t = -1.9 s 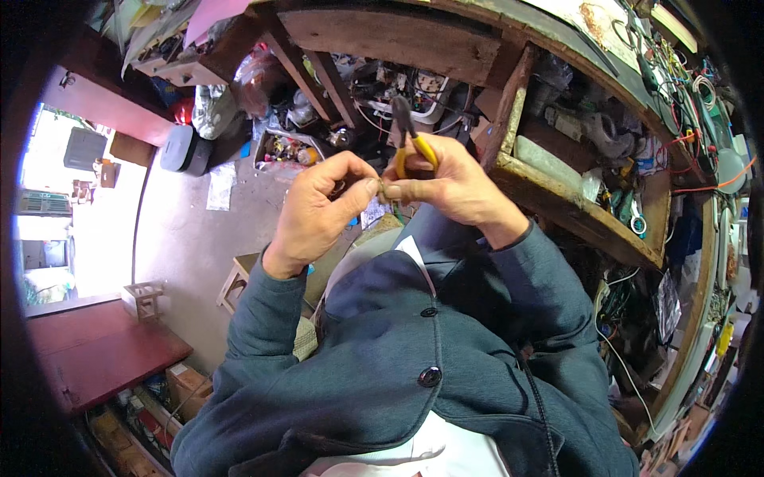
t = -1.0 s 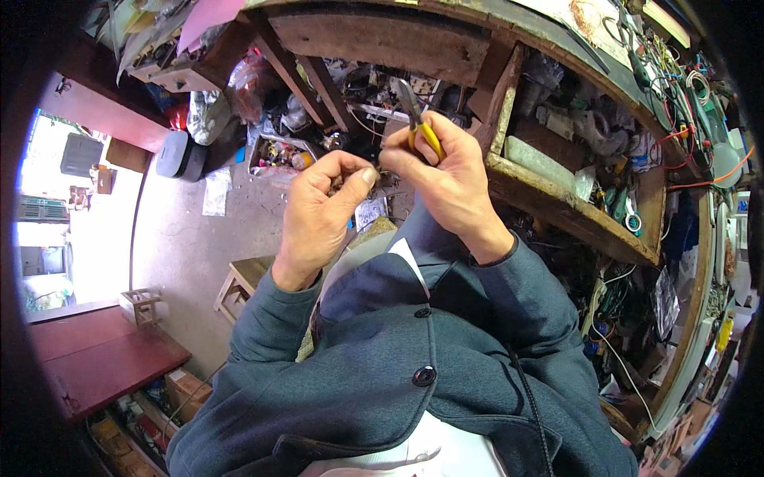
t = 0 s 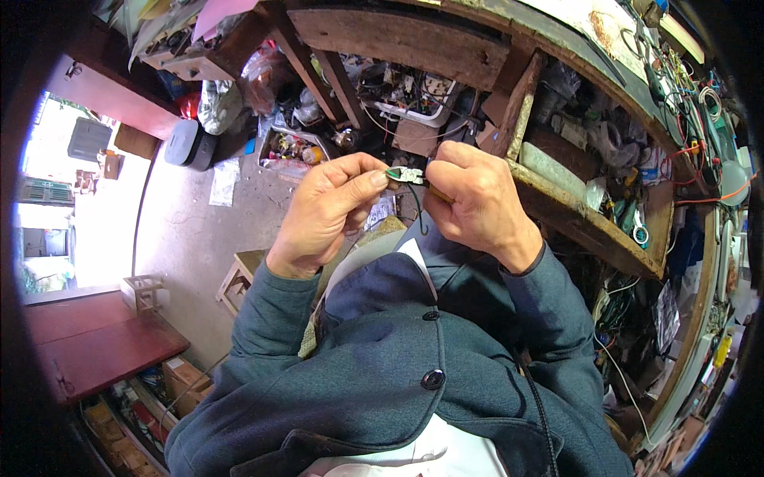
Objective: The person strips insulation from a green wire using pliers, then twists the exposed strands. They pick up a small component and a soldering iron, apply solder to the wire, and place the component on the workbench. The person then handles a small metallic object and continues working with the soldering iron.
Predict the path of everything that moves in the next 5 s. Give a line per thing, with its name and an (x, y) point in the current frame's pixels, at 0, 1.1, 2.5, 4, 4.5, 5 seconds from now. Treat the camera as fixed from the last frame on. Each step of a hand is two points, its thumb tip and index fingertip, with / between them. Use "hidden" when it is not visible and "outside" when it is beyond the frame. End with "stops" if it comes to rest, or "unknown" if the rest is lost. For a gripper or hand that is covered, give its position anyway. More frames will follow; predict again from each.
yellow-handled pliers: (418, 178) (410, 181) (426, 194) (451, 213) (456, 215) (496, 212)
green and yellow wire: (414, 199) (391, 196) (391, 194) (413, 228) (414, 231) (440, 231)
left hand: (379, 174)/(387, 179) (367, 161)/(350, 198) (373, 183)/(360, 219) (398, 211)/(376, 252) (401, 217)/(379, 252) (418, 242)/(373, 266)
right hand: (434, 195)/(451, 191) (394, 198)/(431, 212) (425, 209)/(449, 200) (461, 233)/(478, 222) (466, 233)/(482, 223) (520, 222)/(536, 205)

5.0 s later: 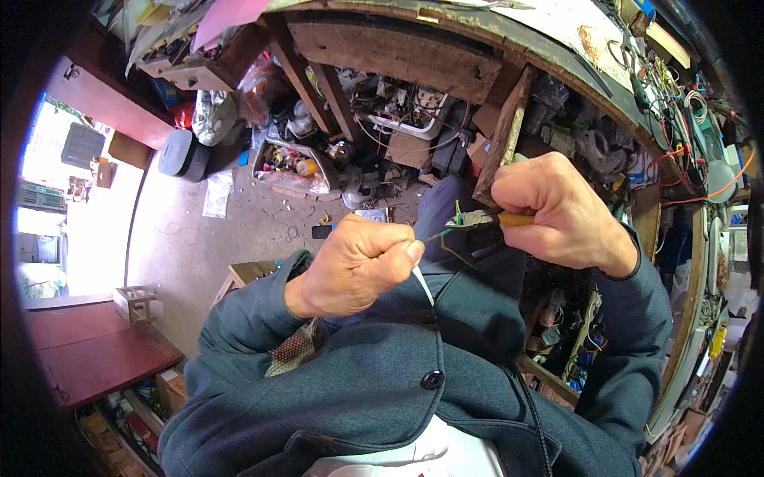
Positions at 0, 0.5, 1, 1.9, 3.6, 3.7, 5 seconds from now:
yellow-handled pliers: (492, 218) (547, 210) (639, 145) (267, 102) (444, 163) (437, 163) (453, 180)
green and yellow wire: (441, 237) (457, 245) (455, 261) (441, 294) (414, 195) (408, 194) (416, 195)
left hand: (421, 248)/(378, 271) (406, 269)/(370, 283) (364, 263)/(340, 286) (421, 286)/(394, 289) (392, 188)/(394, 185) (392, 185)/(393, 182) (412, 204)/(414, 214)
right hand: (514, 227)/(529, 211) (564, 226)/(587, 202) (647, 169)/(645, 137) (283, 122)/(296, 109) (419, 194)/(427, 177) (413, 197)/(421, 181) (425, 210)/(444, 200)

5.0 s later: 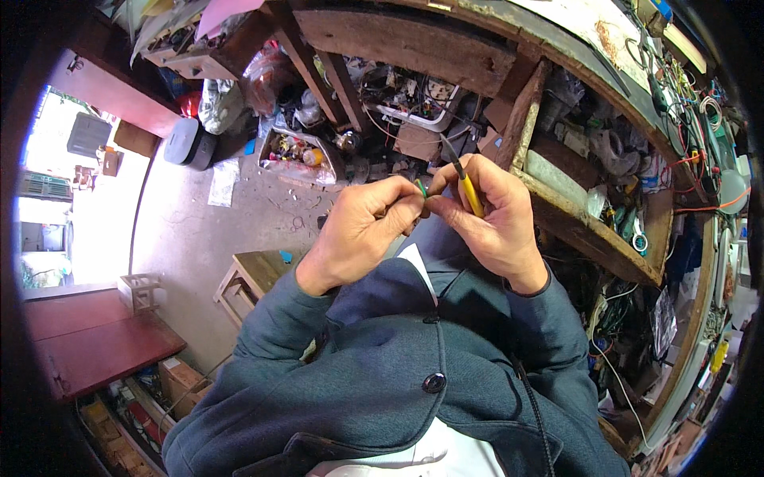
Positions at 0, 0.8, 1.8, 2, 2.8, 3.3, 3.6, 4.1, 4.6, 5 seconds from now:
yellow-handled pliers: (462, 176) (455, 177) (437, 197) (433, 198) (414, 208) (443, 169) (450, 174) (438, 181) (427, 194) (430, 198)
green and yellow wire: (423, 191) (417, 205) (424, 217) (423, 219) (399, 224) (390, 203) (403, 197) (400, 193) (398, 189) (403, 186)
left hand: (418, 200)/(420, 210) (403, 191)/(394, 222) (403, 176)/(387, 208) (401, 179)/(383, 209) (353, 191)/(343, 222) (372, 193)/(367, 230) (387, 196)/(395, 202) (376, 186)/(387, 203) (382, 183)/(398, 193) (390, 182)/(384, 208)
right hand: (432, 207)/(452, 197) (433, 210)/(457, 202) (425, 215)/(451, 221) (418, 219)/(450, 226) (422, 232)/(437, 217) (402, 205)/(424, 191) (424, 209)/(440, 196) (419, 202)/(439, 199) (437, 219)/(451, 211) (440, 215)/(456, 217)

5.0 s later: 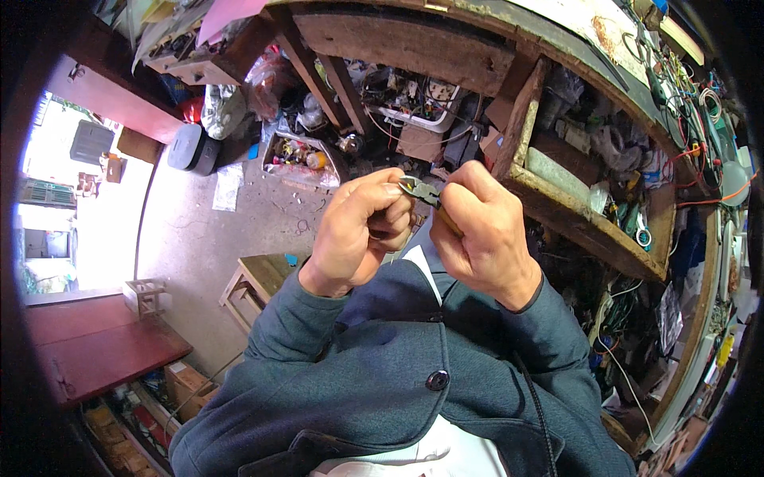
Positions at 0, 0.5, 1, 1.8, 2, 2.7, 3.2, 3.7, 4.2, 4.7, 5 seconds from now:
yellow-handled pliers: (432, 197) (443, 204) (438, 206) (449, 206) (452, 210) (458, 217) (502, 235) (645, 137) (458, 178) (455, 219) (454, 199)
green and yellow wire: (405, 186) (417, 183) (418, 186) (415, 194) (414, 198) (429, 218) (465, 244) (426, 262) (422, 206) (424, 190) (418, 203)
left hand: (392, 182)/(387, 208) (404, 171)/(372, 218) (398, 183)/(372, 231) (379, 188)/(357, 232) (380, 189)/(353, 233) (413, 208)/(374, 240) (452, 252)/(395, 289) (377, 260)/(340, 292) (398, 212)/(363, 255) (411, 193)/(422, 208) (414, 211)/(421, 206)
right hand: (443, 214)/(458, 215) (442, 218)/(462, 224) (422, 227)/(453, 238) (434, 233)/(458, 226) (449, 239)/(467, 227) (457, 232)/(479, 223) (520, 237)/(540, 226) (624, 157)/(630, 140) (434, 213)/(460, 211) (447, 202)/(461, 203) (461, 223)/(465, 206)

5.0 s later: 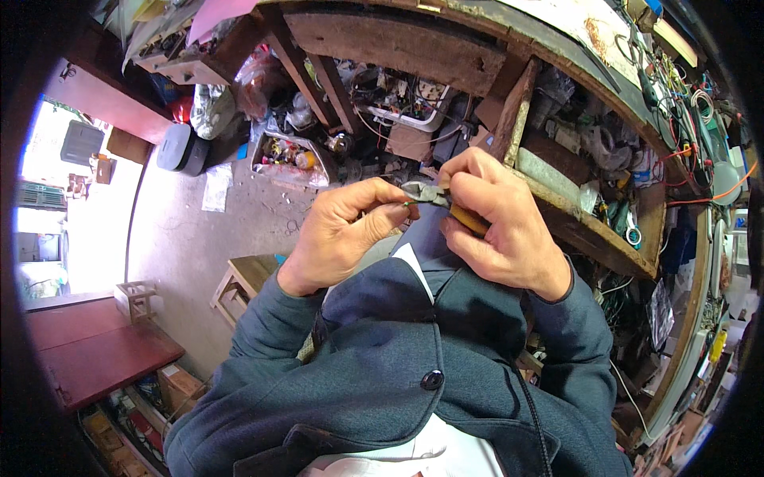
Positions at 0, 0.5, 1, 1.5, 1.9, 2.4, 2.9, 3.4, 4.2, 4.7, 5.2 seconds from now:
yellow-handled pliers: (445, 200) (436, 214) (449, 211) (448, 207) (440, 202) (438, 205) (444, 208) (432, 208) (450, 188) (473, 187) (491, 177)
green and yellow wire: (409, 204) (411, 217) (424, 208) (426, 193) (425, 189) (424, 191) (420, 200) (406, 193) (429, 163) (444, 169) (437, 150)
left hand: (405, 212)/(412, 207) (404, 224)/(412, 224) (402, 195)/(380, 237) (402, 178)/(378, 239) (395, 177)/(374, 240) (378, 195)/(359, 257) (364, 223)/(354, 276) (361, 199)/(341, 250) (371, 167)/(349, 229) (345, 188)/(338, 244) (309, 169)/(321, 232)
right hand: (452, 224)/(456, 207) (462, 229)/(474, 220) (444, 221)/(466, 222) (429, 213)/(454, 229) (416, 212)/(450, 229) (407, 218)/(438, 228) (407, 227)/(449, 232) (418, 229)/(438, 232) (423, 219)/(469, 222) (434, 229)/(459, 218) (466, 214)/(461, 189)

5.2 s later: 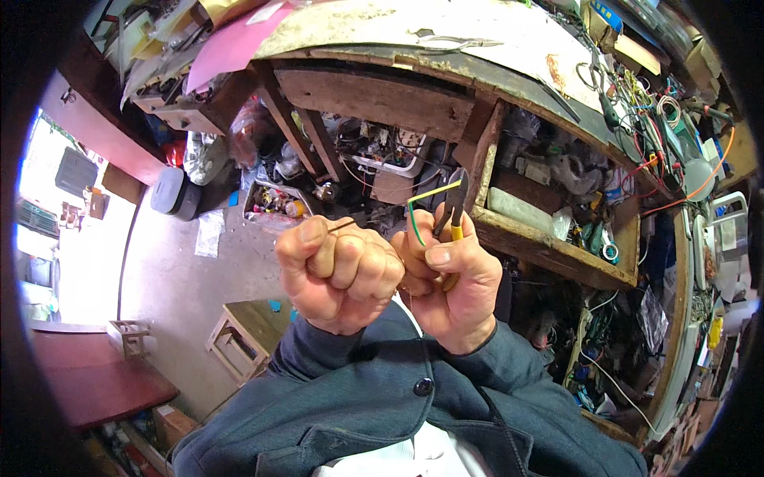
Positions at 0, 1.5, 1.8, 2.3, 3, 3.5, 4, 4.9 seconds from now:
yellow-handled pliers: (456, 221) (432, 247) (437, 246) (493, 240) (618, 173) (407, 165) (304, 184) (591, 111)
green and yellow wire: (409, 203) (395, 231) (401, 241) (444, 260) (353, 300) (189, 205) hidden hidden
left hand: (308, 223)/(318, 275) (324, 236)/(309, 280) (332, 238)/(314, 283) (393, 275)/(352, 315) (311, 268)/(288, 304) (173, 214)/(187, 261) (178, 238)/(192, 282) (321, 189)/(331, 177)
right hand: (437, 253)/(433, 233) (427, 286)/(453, 267) (427, 270)/(448, 261) (504, 242)/(517, 230) (601, 172)/(616, 168) (411, 173)/(430, 160) (310, 197)/(321, 188) (592, 113)/(605, 118)

